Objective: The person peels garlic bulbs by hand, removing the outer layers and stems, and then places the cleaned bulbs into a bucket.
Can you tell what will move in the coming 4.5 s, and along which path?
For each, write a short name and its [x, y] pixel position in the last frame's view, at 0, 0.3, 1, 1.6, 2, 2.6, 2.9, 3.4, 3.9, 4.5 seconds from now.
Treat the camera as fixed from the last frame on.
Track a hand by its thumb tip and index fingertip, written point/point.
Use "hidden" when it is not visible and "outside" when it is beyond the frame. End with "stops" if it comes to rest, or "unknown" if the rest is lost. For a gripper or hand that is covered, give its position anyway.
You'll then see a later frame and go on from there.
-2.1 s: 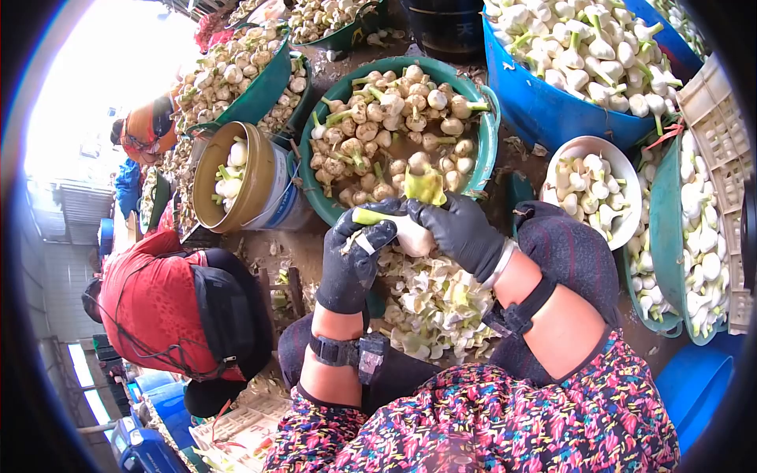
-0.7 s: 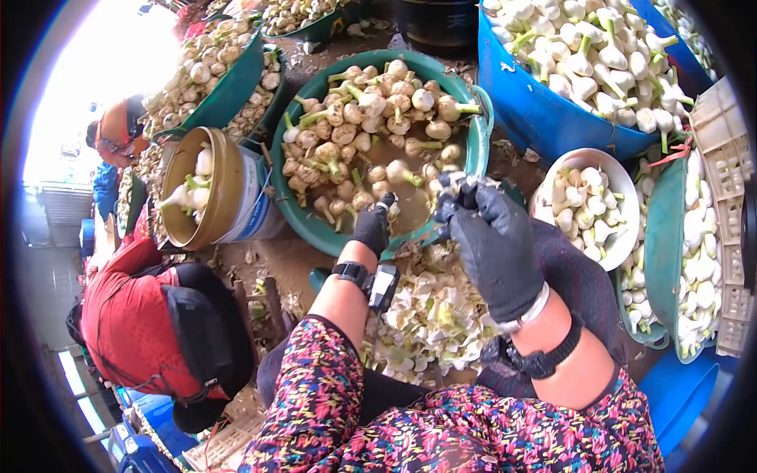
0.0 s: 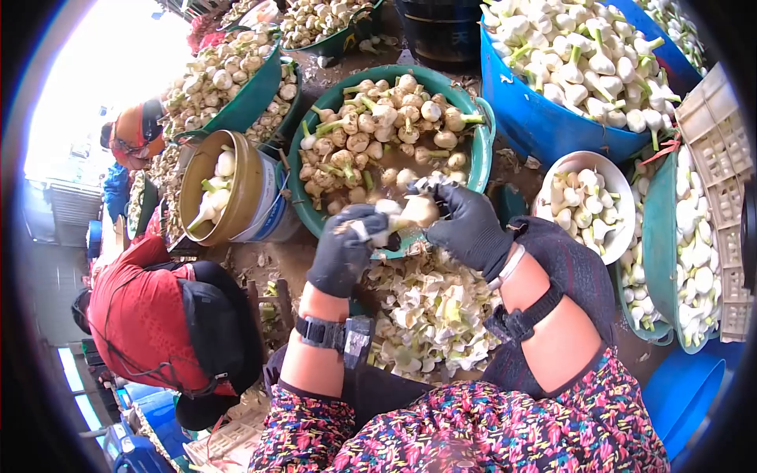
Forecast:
garlic bulb with green stem: [418, 212] [426, 218] [417, 227] [412, 238] [380, 250] [414, 246] [413, 264] [417, 221] [416, 252] [402, 233]
left hand: [384, 221]/[385, 211] [387, 267]/[388, 253] [388, 247]/[387, 234] [392, 249]/[396, 237] [376, 248]/[378, 231] [390, 249]/[399, 234] [387, 248]/[390, 236] [380, 255]/[372, 230] [387, 251]/[390, 233] [396, 252]/[389, 238]
right hand: [429, 226]/[422, 191] [432, 220]/[426, 198] [417, 240]/[418, 211] [423, 221]/[412, 228] [424, 243]/[419, 240] [414, 237]/[417, 248] [417, 250]/[415, 269] [420, 224]/[413, 223] [424, 234]/[417, 212] [413, 239]/[429, 236]

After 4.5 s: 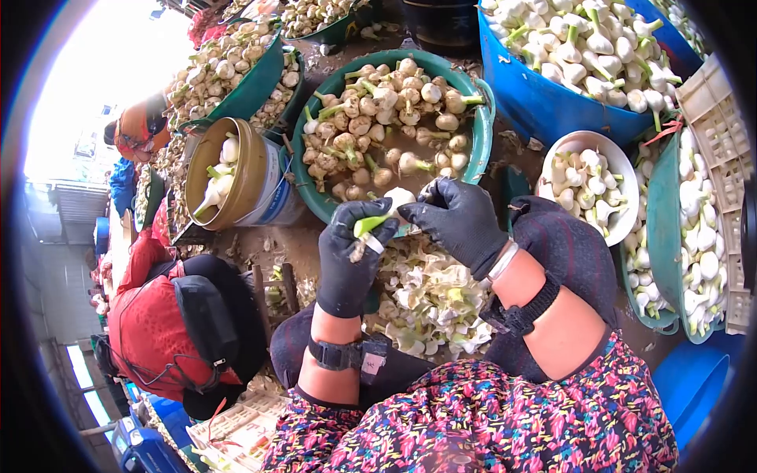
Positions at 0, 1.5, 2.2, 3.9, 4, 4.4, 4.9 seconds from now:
garlic bulb with green stem: hidden [397, 211] [401, 204] [351, 205] [264, 175] hidden hidden
garlic bulb with thick green stem: hidden hidden hidden [381, 180] [381, 180] [381, 180] [410, 190]
left hand: [391, 223]/[383, 209] [397, 200]/[391, 195] [376, 214]/[383, 206] [305, 204]/[323, 194] [257, 192]/[276, 180] [363, 182]/[367, 180] [403, 177]/[403, 180]
right hand: [407, 210]/[424, 208] [413, 217]/[412, 199] [403, 215]/[401, 183] [421, 301]/[423, 293] [417, 299]/[420, 291] [424, 289]/[419, 284] [407, 239]/[410, 213]

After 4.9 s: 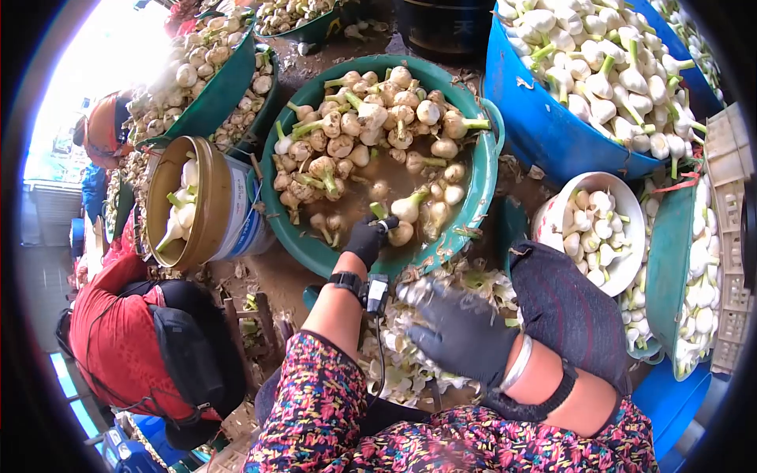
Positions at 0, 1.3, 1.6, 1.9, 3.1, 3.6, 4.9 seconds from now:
garlic bulb with thick green stem: [400, 232] [433, 298] [427, 304] [425, 300] [370, 322] [400, 340] hidden
left hand: [392, 216]/[391, 216] [379, 295]/[382, 274] [377, 303]/[381, 279] [391, 308]/[397, 290] [334, 313]/[332, 288] [388, 342]/[385, 311] [349, 236]/[354, 222]
right hand: [411, 332]/[411, 293] [410, 312]/[416, 258] [416, 293]/[415, 260] [419, 287]/[422, 254] [413, 358]/[409, 338] [409, 329]/[408, 309] [473, 267]/[468, 274]

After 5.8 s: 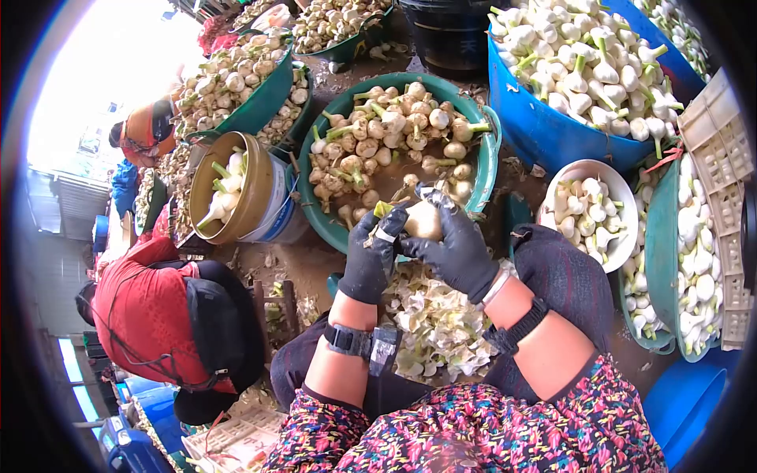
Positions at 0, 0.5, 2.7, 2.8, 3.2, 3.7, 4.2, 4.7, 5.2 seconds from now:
garlic bulb with green stem: [449, 204] [449, 204] [449, 204] [449, 204] [447, 202] [439, 221] [422, 231] [418, 236] [421, 269]
left hand: [395, 212]/[405, 206] [400, 239]/[403, 228] [365, 212]/[369, 207] [423, 208]/[420, 201] [438, 204]/[438, 202] [365, 221]/[372, 213] [392, 225]/[398, 218] [392, 231]/[399, 217] [391, 241]/[397, 217]
right hand: [406, 242]/[426, 189] [426, 210]/[424, 203] [417, 308]/[416, 303] [418, 293]/[418, 290] [424, 259]/[426, 242] [434, 238]/[428, 200] [418, 250]/[416, 210] [425, 227]/[414, 211] [424, 236]/[406, 252]

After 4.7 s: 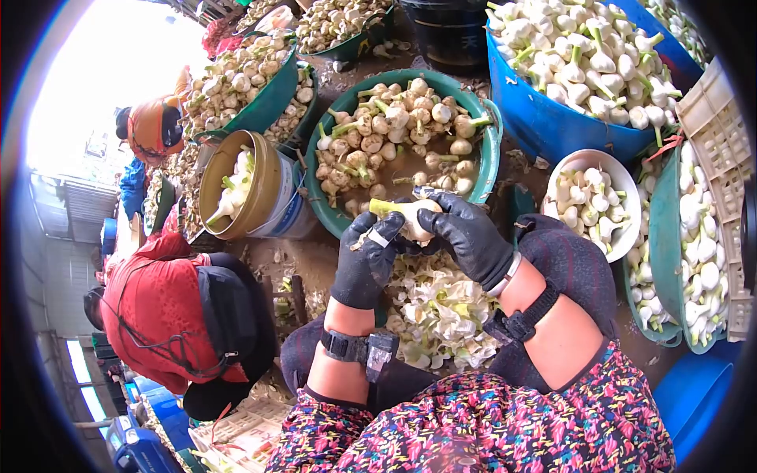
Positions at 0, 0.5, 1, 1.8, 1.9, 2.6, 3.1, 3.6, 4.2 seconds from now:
garlic bulb with green stem: [418, 220] [421, 251] [420, 230] [386, 225] [397, 228] [378, 223] [399, 244] [367, 226] [404, 220]
left hand: [393, 217]/[400, 204] [392, 226]/[398, 203] [378, 237]/[377, 212] [360, 227]/[361, 217] [371, 232]/[370, 219] [354, 217]/[357, 210] [389, 237]/[385, 217] [346, 220]/[348, 211] [370, 233]/[371, 211]
right hand: [425, 212]/[414, 198] [424, 220]/[406, 236] [427, 209]/[413, 222] [424, 271]/[424, 257] [411, 248]/[414, 230] [428, 273]/[429, 268] [412, 243]/[413, 226] [428, 280]/[426, 277] [403, 237]/[405, 204]

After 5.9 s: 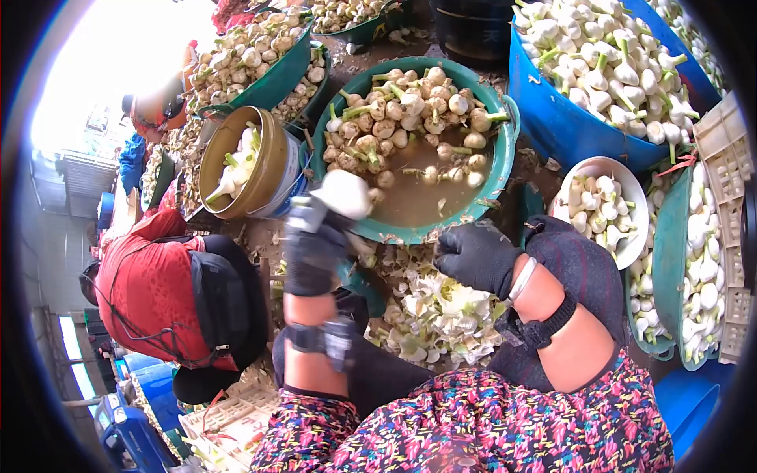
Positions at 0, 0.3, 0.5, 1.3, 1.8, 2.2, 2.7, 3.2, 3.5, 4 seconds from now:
garlic bulb with long stem: hidden hidden hidden [448, 178] [440, 201] [437, 199] [433, 227] [427, 220] [437, 226] [430, 218]
left hand: [313, 204]/[324, 192] [363, 181]/[367, 178] [382, 175]/[375, 173] [408, 159]/[422, 151] [410, 199]/[415, 188] [408, 209]/[409, 190] [403, 227]/[407, 209] [397, 221]/[399, 210] [407, 220]/[411, 208] [376, 223]/[382, 216]
right hand: [442, 261]/[447, 254] [431, 240]/[441, 243] [440, 241]/[447, 241] [437, 193]/[449, 157] [441, 214]/[437, 182] [438, 205]/[435, 179] [436, 198]/[418, 230] [447, 193]/[446, 204] [444, 206]/[440, 212] [440, 213]/[426, 215]

